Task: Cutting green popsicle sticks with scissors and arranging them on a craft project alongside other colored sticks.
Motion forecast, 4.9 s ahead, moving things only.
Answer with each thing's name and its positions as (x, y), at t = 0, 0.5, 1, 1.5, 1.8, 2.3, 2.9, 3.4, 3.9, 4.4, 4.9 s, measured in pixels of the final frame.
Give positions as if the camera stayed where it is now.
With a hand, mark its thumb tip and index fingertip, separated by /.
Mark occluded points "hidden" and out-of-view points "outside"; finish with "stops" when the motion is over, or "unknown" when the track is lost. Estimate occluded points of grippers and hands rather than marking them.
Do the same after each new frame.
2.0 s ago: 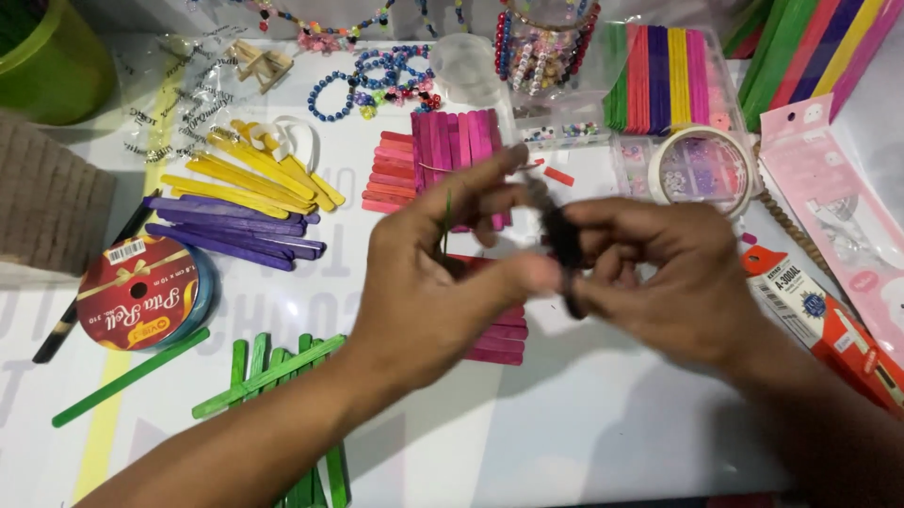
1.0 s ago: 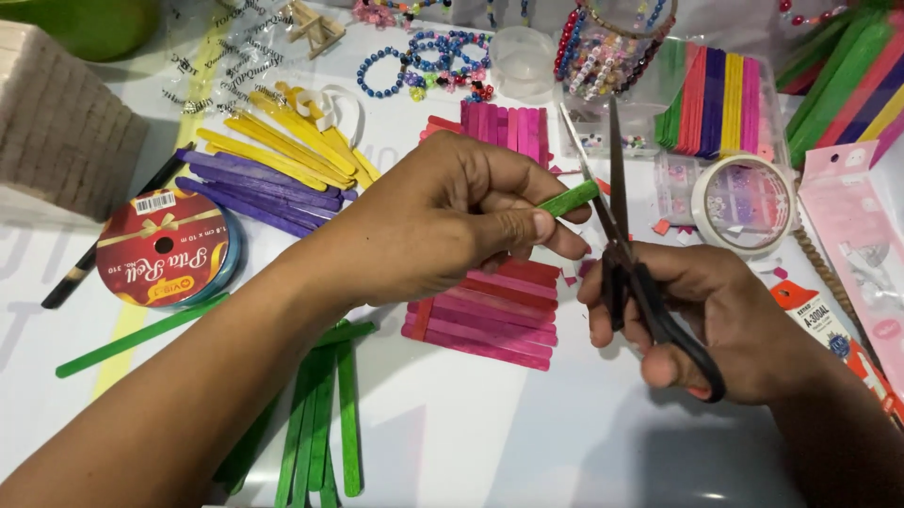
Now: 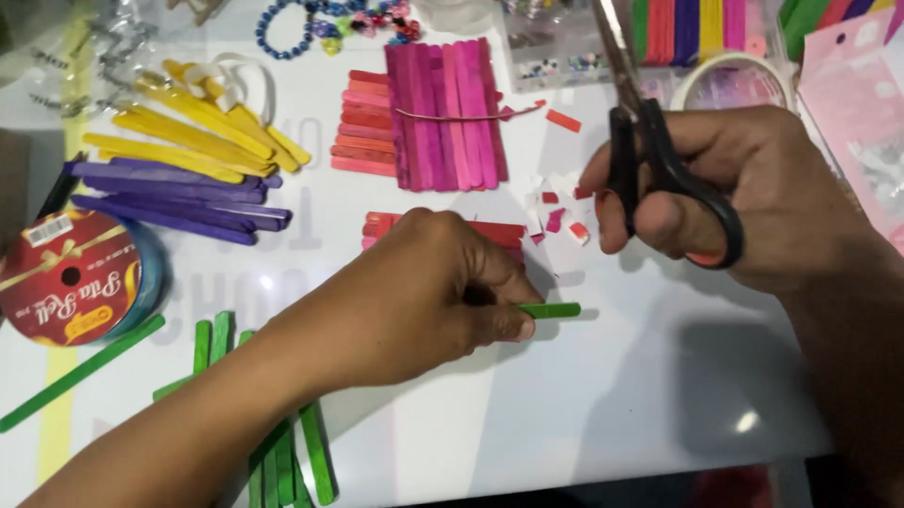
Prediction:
black-handled scissors: (637, 119) (616, 127) (617, 125) (597, 150) (593, 154) (620, 120) (683, 122) (742, 50) (654, 111) (629, 129) (630, 121)
green popsicle stick: (537, 310) (528, 318) (532, 255) (491, 201) (483, 201) (529, 247) (496, 139) (535, 247) (539, 259) (536, 264) (534, 245)
left hand: (528, 326)/(534, 331) (537, 341)/(555, 320) (532, 277)/(538, 303) (485, 218)/(496, 231) (477, 209)/(482, 243) (531, 282)/(547, 190) (484, 160)/(510, 148) (504, 267)/(510, 288) (506, 271)/(451, 299) (506, 272)/(514, 298) (533, 267)/(542, 229)
right hand: (636, 219)/(584, 189) (588, 231)/(583, 193) (595, 237)/(583, 194) (588, 252)/(579, 204) (586, 250)/(575, 204) (569, 224)/(572, 172) (572, 213)/(594, 169) (644, 162)/(638, 111) (597, 225)/(600, 166) (588, 238)/(582, 189) (593, 228)/(586, 179)

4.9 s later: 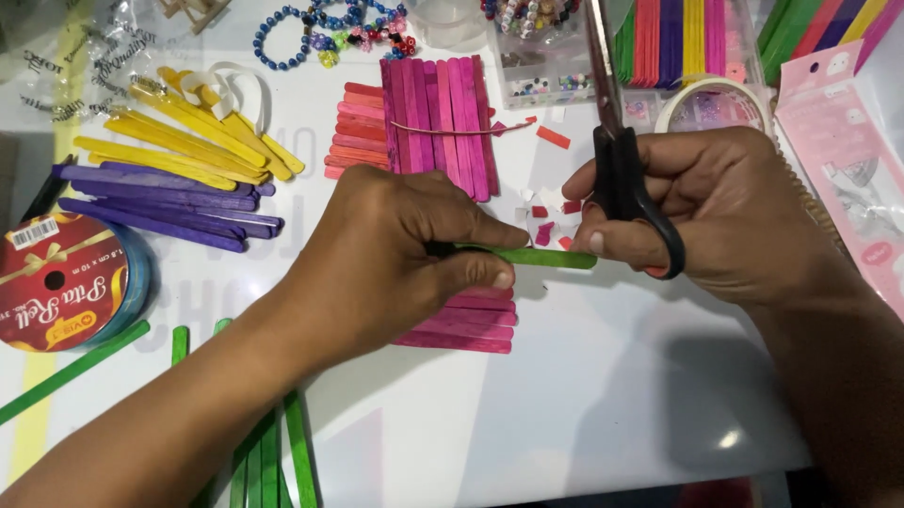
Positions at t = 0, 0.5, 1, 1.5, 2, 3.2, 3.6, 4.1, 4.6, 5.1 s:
black-handled scissors: (613, 138) (628, 133) (636, 116) (632, 109) (622, 116) (653, 110) (602, 160) (568, 196) (535, 241) (533, 238)
green popsicle stick: (520, 255) (520, 247) (540, 237) (472, 216) (480, 217) (503, 211) (522, 249) (475, 157) (471, 163) (472, 179)
left hand: (518, 277)/(527, 240) (521, 263)/(525, 232) (514, 252)/(524, 253) (482, 214)/(479, 207) (491, 210)/(467, 202) (494, 220)/(491, 192) (514, 259)/(526, 266) (462, 171)/(476, 170) (462, 175)/(481, 162) (463, 186)/(487, 193)
right hand: (577, 240)/(571, 193) (580, 227)/(577, 183) (585, 209)/(582, 167) (585, 197)/(589, 163) (572, 209)/(581, 169) (576, 195)/(596, 149) (548, 232)/(568, 183) (562, 318)/(535, 251) (521, 376)/(510, 279) (504, 370)/(514, 290)

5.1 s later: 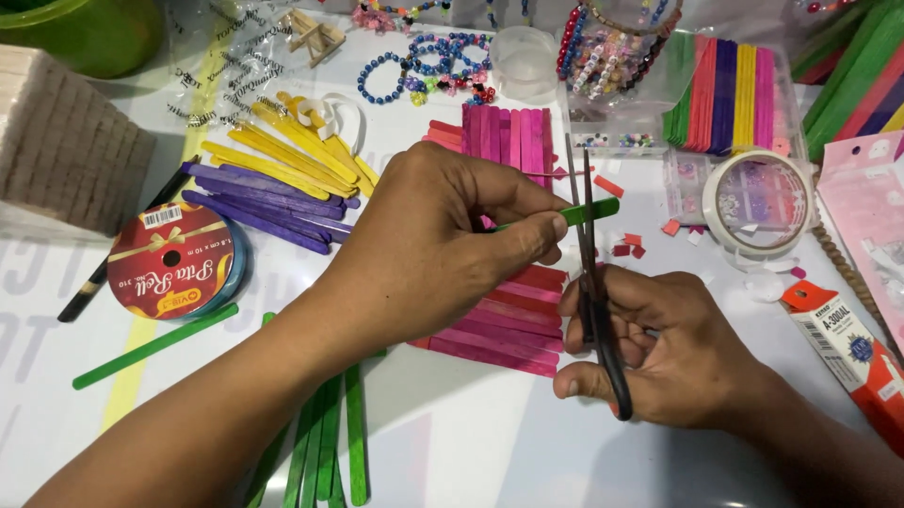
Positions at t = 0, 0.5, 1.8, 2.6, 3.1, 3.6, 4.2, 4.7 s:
black-handled scissors: (592, 275) (590, 278) (590, 278) (591, 273) (677, 210) (726, 179) (672, 197) (712, 185)
green popsicle stick: (562, 217) (566, 222) (568, 232) (572, 245) (541, 278) (561, 233) (568, 240) (605, 291)
left hand: (556, 222)/(572, 230) (557, 224)/(566, 235) (562, 235)/(572, 252) (564, 244)/(575, 254) (581, 244)/(578, 241) (548, 205)/(530, 194) (568, 225)/(538, 196) (598, 307)/(610, 293)
right hand: (554, 392)/(568, 320) (547, 380)/(569, 322) (544, 377)/(582, 333) (550, 354)/(593, 338) (636, 303)/(612, 263) (637, 264)/(644, 216) (613, 278)/(622, 234) (630, 262)/(643, 222)

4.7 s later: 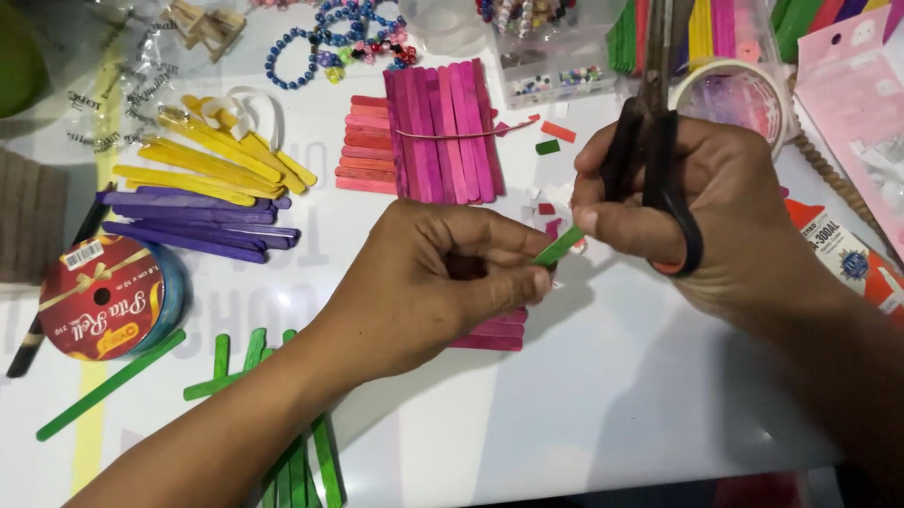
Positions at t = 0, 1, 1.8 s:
black-handled scissors: (651, 113) (643, 122) (634, 101)
green popsicle stick: (551, 254) (516, 270) (502, 283)
left hand: (540, 274)/(554, 256) (530, 276)/(542, 269) (514, 283)/(471, 263)
right hand: (576, 217)/(585, 170) (567, 224)/(572, 176) (566, 188)/(572, 161)

